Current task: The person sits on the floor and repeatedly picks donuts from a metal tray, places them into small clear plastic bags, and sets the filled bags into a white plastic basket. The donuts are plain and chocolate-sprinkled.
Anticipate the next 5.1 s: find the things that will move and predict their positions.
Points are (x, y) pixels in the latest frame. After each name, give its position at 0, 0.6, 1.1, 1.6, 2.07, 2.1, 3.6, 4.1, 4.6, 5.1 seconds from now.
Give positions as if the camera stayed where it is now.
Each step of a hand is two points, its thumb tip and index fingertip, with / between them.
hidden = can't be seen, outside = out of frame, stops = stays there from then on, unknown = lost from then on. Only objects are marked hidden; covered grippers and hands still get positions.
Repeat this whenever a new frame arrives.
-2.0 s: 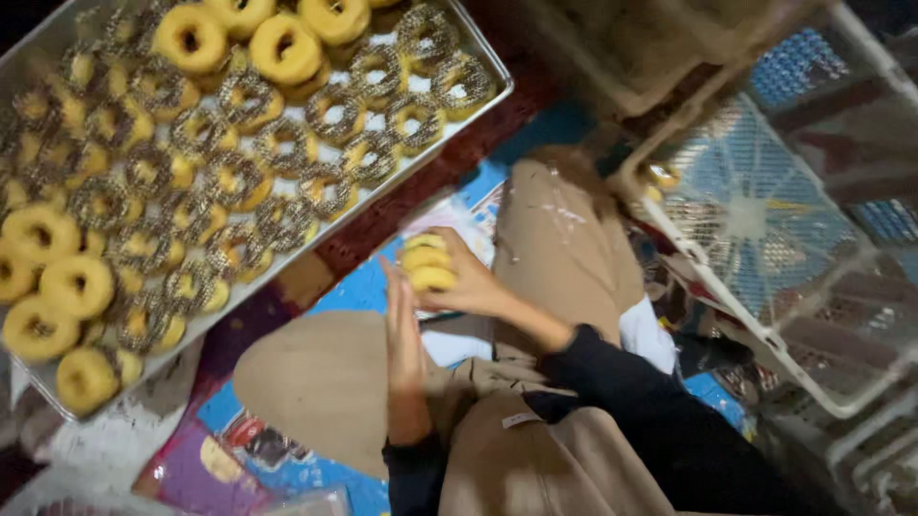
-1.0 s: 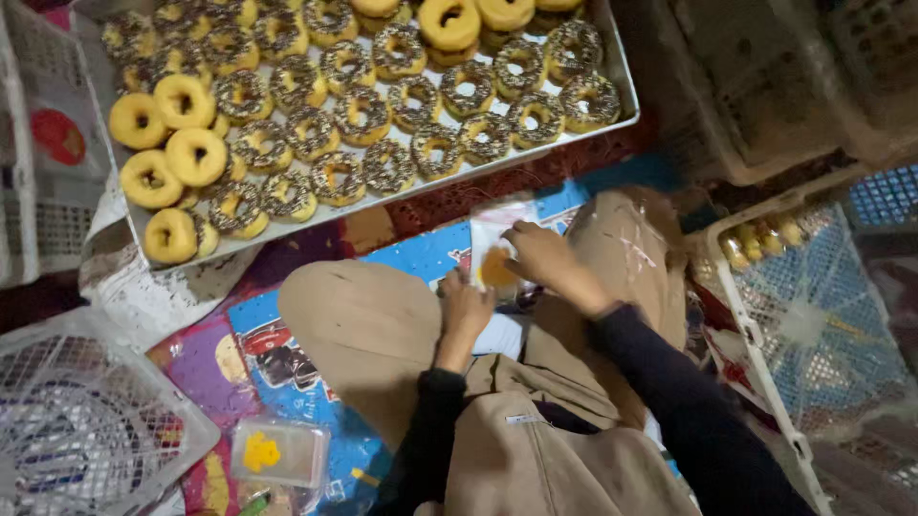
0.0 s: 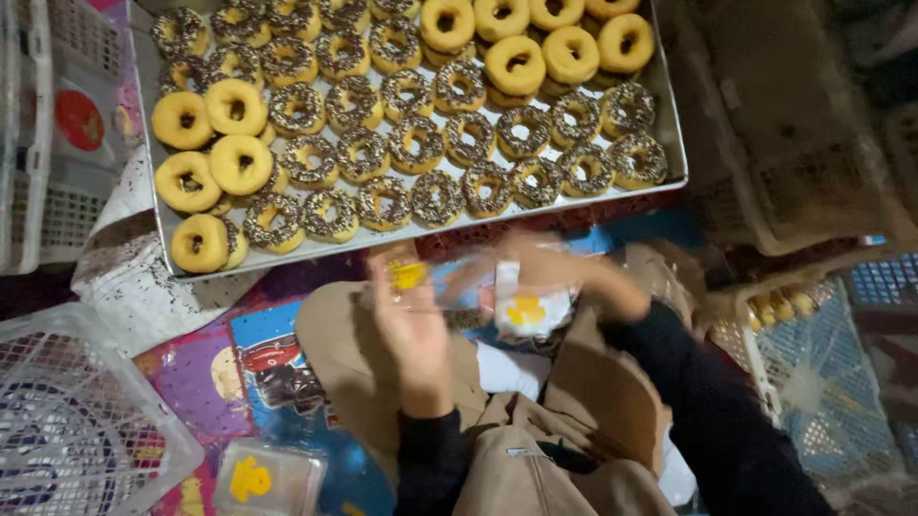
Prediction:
chocolate-sprinkled donut: (514, 64) (488, 201) (467, 318) (489, 298) (547, 378) (553, 379) (465, 267) stops
chocolate-sprinkled donut: (569, 54) (569, 54) (569, 54) (569, 54) (569, 54) (569, 54) (569, 54) (569, 54) (571, 38) (460, 308)
clear bag with yellow logo: (404, 274) (372, 280) (452, 327) (481, 313) (555, 394) (561, 395) (466, 267) (462, 269) stops
clear bag with yellow logo: hidden (532, 284) (532, 284) (532, 284) (532, 284) (532, 284) (526, 287) (527, 249) (375, 279) (446, 305)
left hand: (369, 259)/(385, 253) (335, 282)/(352, 256) (431, 345)/(406, 270) (456, 327)/(441, 297) (565, 456)/(562, 468) (568, 456)/(563, 474) (490, 259)/(452, 242) (475, 282)/(481, 228) (335, 270)/(356, 262) (398, 306)/(419, 276)
right hand: (482, 305)/(455, 289) (486, 227)/(492, 147) (477, 361)/(483, 297) (513, 383)/(504, 373) (600, 470)/(580, 446) (592, 474)/(575, 451) (526, 283)/(526, 283) (540, 318)/(533, 254) (552, 51)/(597, 23) (494, 342)/(498, 287)

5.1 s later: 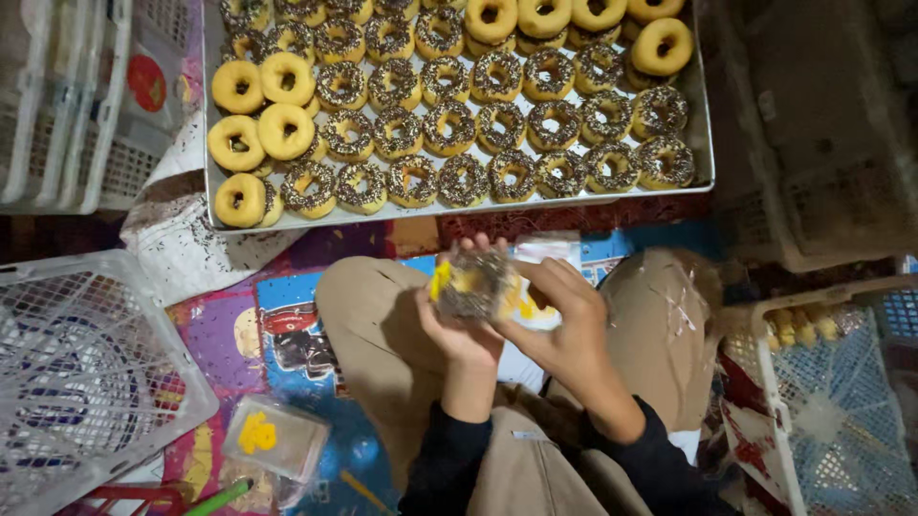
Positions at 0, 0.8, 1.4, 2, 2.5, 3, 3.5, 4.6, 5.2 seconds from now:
chocolate-sprinkled donut: (475, 285) (466, 352) (552, 396) (500, 387) (437, 324) (494, 256) hidden hidden (478, 266)
chocolate-sprinkled donut: (661, 47) (661, 47) (661, 47) (661, 47) (661, 47) (661, 47) (661, 47) (474, 273) (513, 308)
clear bag with yellow logo: (462, 284) (460, 355) (556, 402) (501, 385) (437, 325) (494, 256) hidden hidden (478, 266)
clear bag with yellow logo: (545, 280) (545, 280) (545, 280) (545, 280) (545, 280) (552, 282) (558, 227) (486, 277) (537, 349)
left hand: (417, 275)/(440, 250) (453, 326)/(455, 280) (535, 420)/(535, 421) (468, 323)/(464, 326) (412, 323)/(407, 338) (497, 261)/(481, 242) (494, 249)/(507, 222) (448, 281)/(464, 230) (473, 310)/(486, 274)
right hand: (503, 316)/(513, 264) (498, 398)/(503, 374) (580, 429)/(563, 401) (558, 365)/(543, 304) (494, 318)/(493, 328) (544, 290)/(548, 289) (555, 351)/(533, 281) (513, 324)/(521, 295) (550, 347)/(558, 333)

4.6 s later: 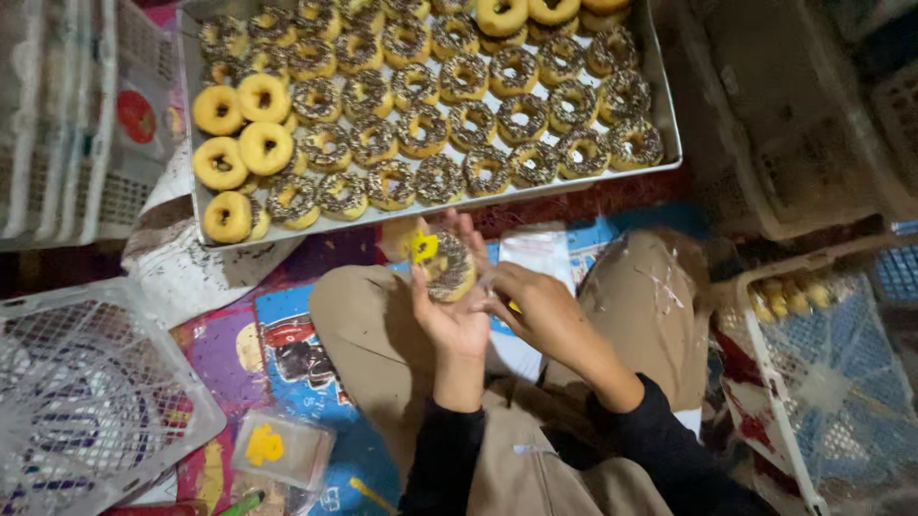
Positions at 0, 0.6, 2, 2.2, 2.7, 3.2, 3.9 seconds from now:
chocolate-sprinkled donut: (457, 263) (457, 263) (457, 263) (457, 263) (477, 265) (732, 297) (853, 284)
chocolate-sprinkled donut: hidden (454, 262) (454, 262) (454, 262) (476, 260) (748, 285) (871, 281)
chocolate-sprinkled donut: (446, 267) (484, 296) (421, 290) (423, 336) (473, 259) (736, 281) (877, 289)
clear bag with yellow logo: (457, 263) (457, 263) (457, 263) (457, 263) (477, 265) (732, 297) (853, 284)
clear bag with yellow logo: hidden (454, 262) (454, 262) (454, 262) (476, 260) (748, 285) (871, 281)
clear bag with yellow logo: (438, 258) (484, 320) (420, 291) (422, 334) (475, 257) (750, 277) (883, 286)
left hand: (413, 271)/(428, 224) (440, 297)/(454, 265) (391, 294)/(385, 297) (400, 329)/(392, 341) (457, 240)/(446, 259) (613, 375)/(617, 315) (531, 316)/(533, 296)
right hand: (480, 307)/(485, 279) (505, 319)/(510, 304) (448, 284)/(449, 289) (446, 334)/(453, 350) (461, 263)/(503, 256) (713, 323)/(762, 271) (892, 274)/(906, 270)

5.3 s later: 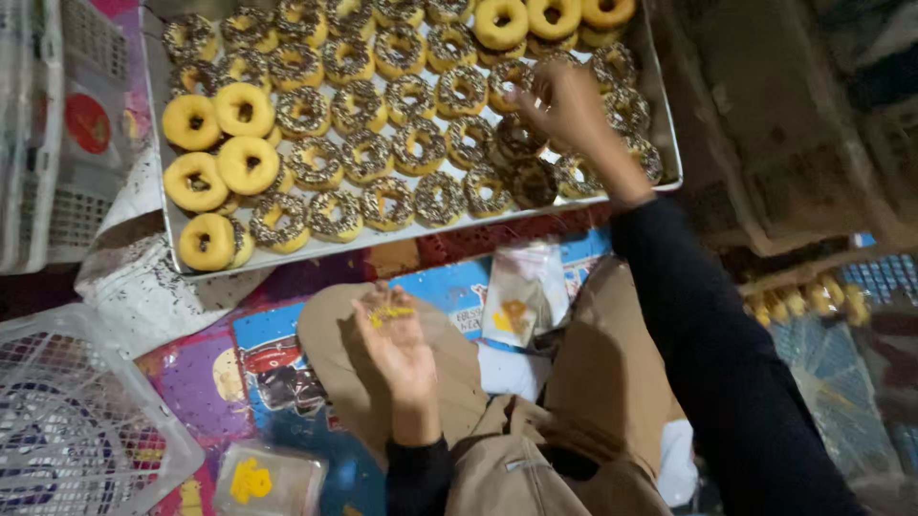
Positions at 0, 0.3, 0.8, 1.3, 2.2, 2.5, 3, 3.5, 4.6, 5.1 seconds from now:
chocolate-sprinkled donut: (501, 22) (494, 23) (488, 319) (478, 335) (473, 439) (443, 338) (444, 311) (461, 297) stops
chocolate-sprinkled donut: (534, 182) (534, 182) (534, 182) (534, 182) (534, 182) (534, 182) (534, 182) (534, 182) (526, 181) (459, 330)
clear bag with yellow logo: (387, 310) (418, 325) (430, 293) (457, 316) (467, 416) (442, 332) (444, 310) (461, 297) stops
clear bag with yellow logo: (514, 304) (514, 304) (514, 304) (514, 304) (514, 304) (514, 304) (515, 308) (521, 296) (403, 302) (439, 327)
left hand: (358, 308)/(375, 300) (381, 313)/(396, 297) (396, 285)/(405, 261) (450, 336)/(420, 295) (466, 456)/(461, 448) (433, 325)/(427, 323) (429, 305)/(415, 303) (518, 289)/(522, 296) (363, 306)/(375, 280) (400, 332)/(388, 271)
right hand: (511, 99)/(537, 99) (477, 41)/(514, 14) (499, 344)/(501, 296) (500, 342)/(497, 331) (635, 290)/(642, 262) (470, 350)/(472, 320) (508, 291)/(512, 282) (528, 320)/(520, 311) (518, 209)/(541, 164) (471, 355)/(481, 307)

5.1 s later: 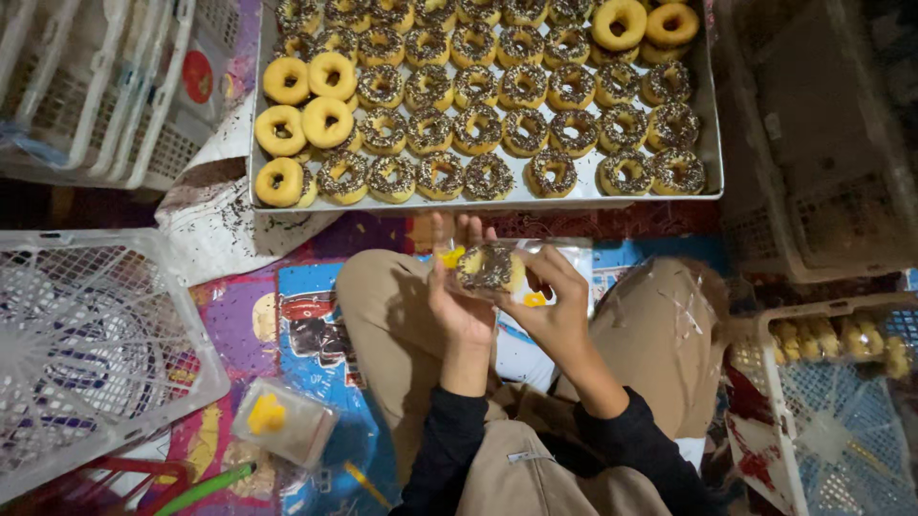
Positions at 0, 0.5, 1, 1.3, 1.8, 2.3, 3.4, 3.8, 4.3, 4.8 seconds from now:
chocolate-sprinkled donut: (489, 268) (447, 269) (568, 378) (550, 301) (484, 324) (470, 295) (498, 266) stops
chocolate-sprinkled donut: (551, 173) (551, 173) (551, 173) (551, 173) (551, 173) (551, 173) (557, 163) (521, 251) (465, 275) (513, 294)
clear bag with yellow logo: (472, 265) (442, 270) (582, 379) (571, 303) (489, 320) (472, 292) (498, 266) stops
clear bag with yellow logo: (545, 284) (545, 284) (545, 284) (545, 284) (545, 284) (542, 300) (425, 258) (443, 267) (451, 265) (502, 311)
left hand: (438, 260)/(434, 213) (469, 281)/(471, 219) (538, 338)/(526, 319) (548, 333)/(546, 325) (467, 271)/(464, 273) (453, 285)/(444, 290) (393, 258)/(406, 249) (415, 258)/(427, 239) (444, 258)/(440, 217) (463, 292)/(443, 267)
right hand: (496, 293)/(513, 251) (521, 302)/(507, 289) (588, 329)/(572, 307) (560, 361)/(555, 347) (518, 330)/(512, 281) (526, 303)/(538, 297) (543, 185)/(596, 166) (531, 280)/(546, 227) (496, 292)/(492, 265) (532, 330)/(524, 316)

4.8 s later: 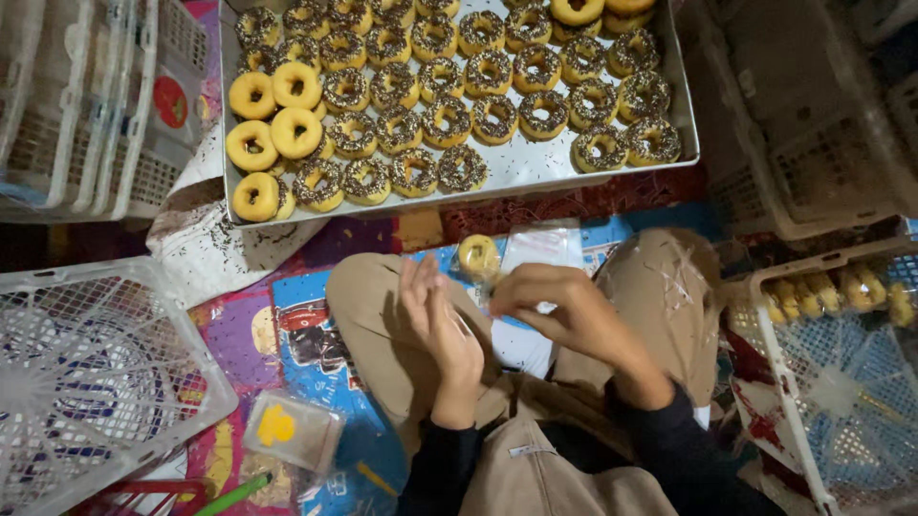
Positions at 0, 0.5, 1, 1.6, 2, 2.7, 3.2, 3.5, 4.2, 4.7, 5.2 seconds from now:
chocolate-sprinkled donut: (899, 304) (899, 304) (899, 304) (899, 304) (899, 304) (899, 304) (899, 304) (910, 300) (902, 270) stops
chocolate-sprinkled donut: hidden hidden hidden hidden (484, 268) (864, 373) (799, 351) stops
chocolate-sprinkled donut: (478, 255) (478, 255) (478, 255) (484, 259) (487, 261) (871, 370) (801, 347) stops
chocolate-sprinkled donut: (477, 277) (537, 297) (468, 320) (473, 260) (491, 253) (880, 367) (803, 341) stops
clear bag with yellow logo: (899, 304) (899, 304) (899, 304) (899, 304) (899, 304) (899, 304) (899, 304) (910, 300) (902, 270) stops
clear bag with yellow logo: hidden hidden hidden hidden (484, 268) (864, 373) (799, 351) stops
clear bag with yellow logo: (478, 255) (478, 255) (478, 255) (484, 259) (487, 261) (871, 370) (801, 347) stops
clear bag with yellow logo: (470, 294) (541, 295) (467, 316) (471, 263) (493, 252) (882, 367) (803, 341) stops
clear bag with yellow logo: (539, 255) (539, 255) (539, 255) (539, 255) (539, 255) (539, 255) (539, 255) (539, 255) (539, 255) (536, 267) (506, 239)
left hand: (436, 280)/(416, 258) (533, 315)/(522, 316) (446, 256)/(447, 264) (454, 265)/(436, 270) (491, 232)/(485, 239) (713, 196)/(691, 190) (601, 324)/(604, 316) (410, 321)/(414, 323) (401, 340)/(405, 338) (526, 278)/(508, 269) (457, 255)/(469, 223)
right hand: (504, 309)/(493, 296) (556, 351)/(547, 334) (514, 311)/(497, 279) (477, 275)/(486, 289) (494, 263)/(517, 246) (843, 384)/(917, 374) (862, 339)/(870, 339) outside (663, 299)/(652, 277) (535, 258)/(536, 259) (494, 294)/(491, 234)

